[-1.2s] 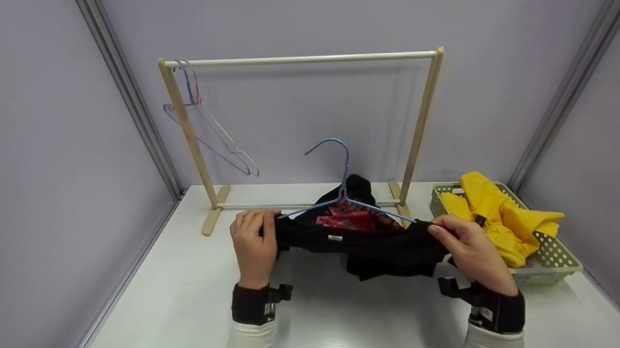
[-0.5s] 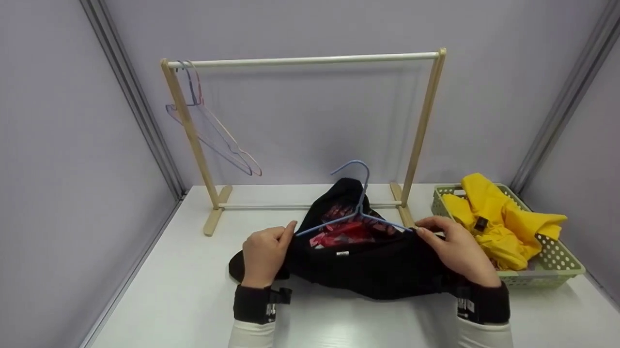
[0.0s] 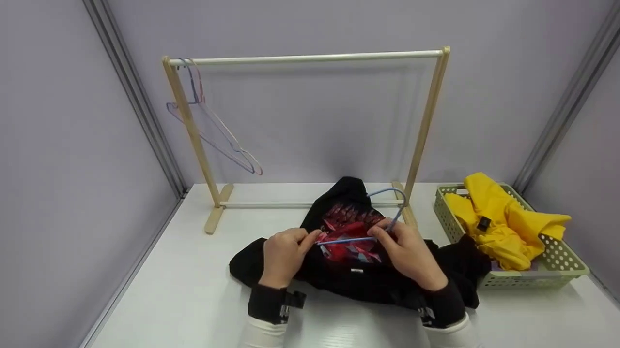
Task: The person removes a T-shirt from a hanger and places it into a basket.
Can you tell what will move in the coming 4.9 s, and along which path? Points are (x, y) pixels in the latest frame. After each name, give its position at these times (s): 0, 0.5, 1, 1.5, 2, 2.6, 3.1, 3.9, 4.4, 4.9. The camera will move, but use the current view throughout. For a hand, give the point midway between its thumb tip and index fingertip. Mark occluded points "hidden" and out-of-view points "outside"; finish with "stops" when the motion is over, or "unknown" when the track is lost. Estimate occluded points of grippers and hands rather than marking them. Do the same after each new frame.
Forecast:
blue wire hanger: (373, 241) (376, 243) (387, 236) (397, 228) (402, 213) (449, 190) (457, 186) (424, 199) (415, 199) (344, 170)
left hand: (309, 239) (296, 231) (278, 229) (279, 231) (281, 232) (290, 237) (298, 241) (375, 253) (360, 253) (321, 232)
right hand: (372, 230) (384, 235) (400, 228) (409, 222) (422, 213) (471, 203) (481, 203) (434, 216) (411, 208) (404, 203)

